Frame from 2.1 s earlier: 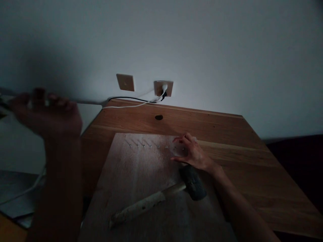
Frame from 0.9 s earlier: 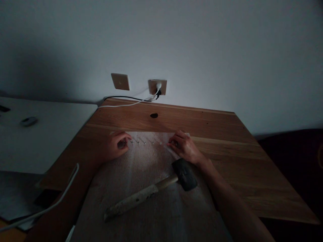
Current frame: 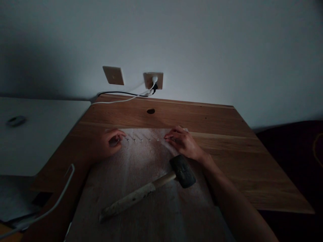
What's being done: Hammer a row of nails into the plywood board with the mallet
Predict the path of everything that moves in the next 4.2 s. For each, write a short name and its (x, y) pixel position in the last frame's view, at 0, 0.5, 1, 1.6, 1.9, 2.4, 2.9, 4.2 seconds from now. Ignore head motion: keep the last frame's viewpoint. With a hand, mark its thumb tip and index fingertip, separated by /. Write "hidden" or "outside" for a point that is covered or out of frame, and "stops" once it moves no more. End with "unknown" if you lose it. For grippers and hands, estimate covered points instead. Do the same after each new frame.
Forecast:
small metal nail: (128, 140) (128, 140) (128, 140) (128, 140) (127, 140) (129, 157) stops
left hand: (119, 144)/(124, 139) (120, 144)/(123, 139) (121, 141)/(121, 141) (122, 137)/(122, 138) (126, 141)/(126, 140) (127, 141)/(129, 139) (127, 141)/(128, 141) (135, 138)/(136, 139)
right hand: (167, 139)/(164, 140) (167, 139)/(167, 141) (171, 136)/(182, 144) (172, 138)/(180, 145) (173, 138)/(180, 144) (173, 138)/(177, 142) (165, 143)/(166, 145) (167, 137)/(166, 140)

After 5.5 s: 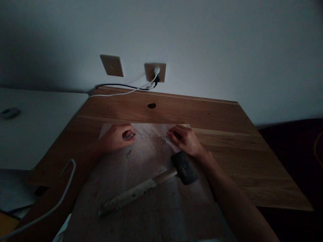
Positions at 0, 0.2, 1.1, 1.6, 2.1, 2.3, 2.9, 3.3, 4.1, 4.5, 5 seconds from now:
small metal nail: (134, 136) (134, 136) (134, 136) (134, 136) (135, 137) (131, 142) (131, 142) (131, 142) hidden hidden hidden
small metal nail: (150, 136) (150, 136) (150, 136) (150, 136) (150, 136) (150, 136) (150, 136) (150, 136) (148, 135) (146, 134) (143, 135)
left hand: (133, 136)/(133, 136) (132, 137)/(133, 137) (133, 136)/(133, 137) (133, 137)/(135, 136) (133, 136)/(136, 137) (134, 136)/(135, 137) (137, 135)/(132, 137) (137, 132)/(129, 139) (148, 136)/(145, 134) (142, 135)/(142, 137) (140, 136)/(140, 138)
right hand: (169, 133)/(168, 136) (169, 133)/(168, 136) (169, 133)/(168, 137) (169, 133)/(168, 137) (169, 134)/(167, 136) (169, 134)/(168, 137) (169, 133)/(168, 136) (169, 133)/(168, 136) (154, 135)/(162, 139) (156, 136)/(159, 138) (156, 137)/(157, 138)

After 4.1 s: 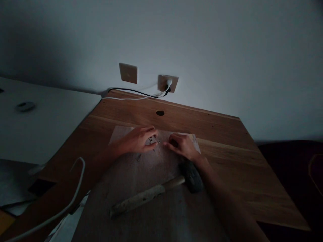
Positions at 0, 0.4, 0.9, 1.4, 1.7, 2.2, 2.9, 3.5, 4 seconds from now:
left hand: (158, 142)/(156, 139) (153, 140)/(152, 142) (151, 141)/(151, 142) (151, 140)/(149, 142) (151, 140)/(149, 142) (154, 141)/(152, 141) (159, 143)/(159, 142) (160, 141)/(161, 143) (163, 142)/(157, 142)
right hand: (164, 142)/(170, 146) (166, 143)/(167, 144) (166, 143)/(166, 144) (167, 147)/(165, 144) (167, 144)/(165, 142) stops

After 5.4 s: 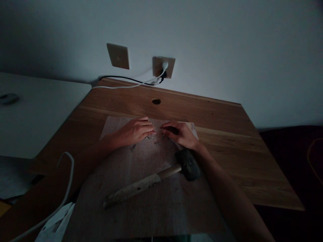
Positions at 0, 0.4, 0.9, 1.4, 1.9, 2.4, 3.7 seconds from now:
plywood board: (146, 168) (146, 168) (146, 168) (146, 168) (146, 168) (146, 168) (129, 129)
left hand: (156, 133)/(147, 137) (156, 133)/(147, 137) (156, 134)/(146, 137) (155, 134)/(146, 138) (155, 133)/(146, 137) (154, 191)/(162, 167) (126, 166)/(131, 147)
right hand: (163, 132)/(159, 130) (163, 132)/(160, 130) (163, 132)/(160, 130) (163, 131)/(160, 130) (163, 131)/(160, 130) (176, 120)/(175, 115) (183, 117)/(183, 112)

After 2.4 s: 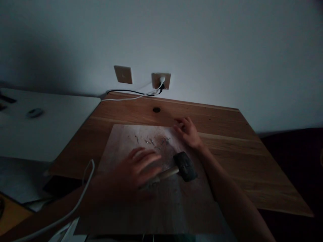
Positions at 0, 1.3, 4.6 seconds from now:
plywood board: (148, 169) (132, 135) (99, 127)
left hand: (154, 190)/(161, 168) (129, 168)/(134, 151) (97, 241)/outside
right hand: (174, 126)/(173, 121) (180, 123)/(180, 119) (131, 229)/(133, 203)

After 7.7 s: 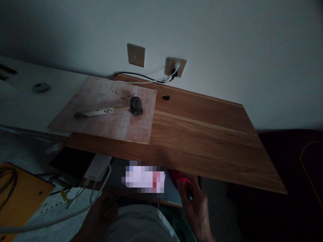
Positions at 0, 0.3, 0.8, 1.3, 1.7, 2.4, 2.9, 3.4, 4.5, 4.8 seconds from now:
plywood board: (111, 108) (111, 108) (111, 108) (111, 108) (111, 108) (111, 108) (111, 110) (116, 109) (159, 131) (173, 143)
sliding keyboard tray: (140, 182) (140, 181) (143, 177) (150, 174) (152, 176) hidden hidden hidden hidden hidden
left hand: (117, 196)/(107, 200) (115, 194)/(108, 198) (117, 187)/(111, 189) (121, 180)/(117, 180) (122, 176)/(118, 175) (130, 163)/(128, 161) (117, 150)/(109, 143) (61, 110)/(55, 112) (115, 142)/(117, 136) (132, 151)/(133, 144)
right hand: (179, 181)/(177, 178) (180, 181)/(178, 178) (189, 180)/(190, 174) (194, 192)/(201, 188) (201, 196)/(206, 190) (177, 184)/(175, 179) (140, 145)/(137, 136) (138, 143)/(136, 137) (200, 169)/(194, 162) (221, 178)/(215, 172)

